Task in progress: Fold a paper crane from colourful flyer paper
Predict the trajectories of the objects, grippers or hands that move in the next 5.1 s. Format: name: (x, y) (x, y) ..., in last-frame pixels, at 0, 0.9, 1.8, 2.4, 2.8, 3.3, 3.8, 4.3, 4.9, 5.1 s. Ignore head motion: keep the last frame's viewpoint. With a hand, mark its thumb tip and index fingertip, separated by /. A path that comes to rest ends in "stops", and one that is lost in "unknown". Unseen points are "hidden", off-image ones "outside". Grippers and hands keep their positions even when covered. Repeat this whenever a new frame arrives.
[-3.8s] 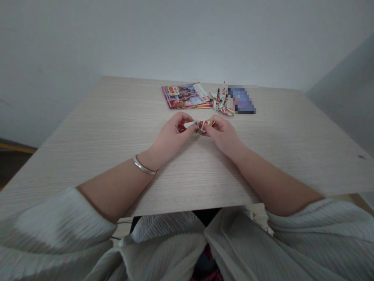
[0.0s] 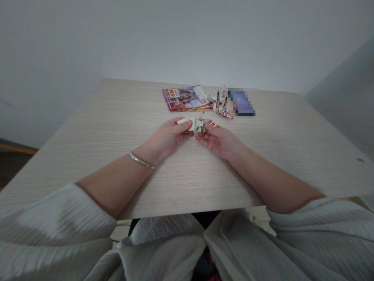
colourful flyer paper crane: (198, 125) (199, 123) (199, 126) (200, 127) (199, 126) (197, 123) (195, 121) stops
left hand: (198, 123)/(197, 121) (198, 127)/(189, 118) (198, 129)/(187, 117) (200, 125)/(195, 115) (198, 120)/(193, 121) (196, 123)/(192, 124) (192, 113)/(185, 121) (191, 119)/(187, 121) (189, 117)/(181, 120) (192, 123)/(189, 119)
right hand: (198, 122)/(201, 124) (198, 120)/(201, 123) (198, 123)/(202, 125) (195, 123)/(204, 127) (194, 122)/(199, 123) (200, 123)/(200, 124) (204, 117)/(209, 117) (201, 121)/(204, 121) (200, 119)/(205, 120) (199, 120)/(201, 120)

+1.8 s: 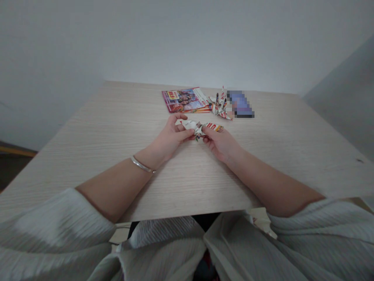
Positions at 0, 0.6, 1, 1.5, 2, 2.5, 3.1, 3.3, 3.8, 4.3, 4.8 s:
colourful flyer paper crane: (199, 129) (200, 130) (198, 129) (196, 126) (194, 124) (193, 125) (192, 122) (194, 123) (195, 127) stops
left hand: (197, 132)/(186, 120) (199, 128)/(195, 118) (197, 123)/(192, 124) (195, 126)/(191, 127) (192, 117)/(185, 124) (191, 122)/(186, 124) (188, 120)/(181, 123) (191, 126)/(188, 122) (195, 129)/(190, 128) (195, 128)/(188, 126) (191, 123)/(191, 116)
right hand: (197, 126)/(202, 128) (195, 126)/(203, 130) (194, 125)/(199, 126) (199, 126)/(200, 127) (204, 120)/(209, 120) (200, 124)/(204, 124) (200, 122)/(205, 123) (199, 123)/(201, 122) (196, 127)/(200, 127) (194, 123)/(205, 126) (194, 125)/(200, 127)

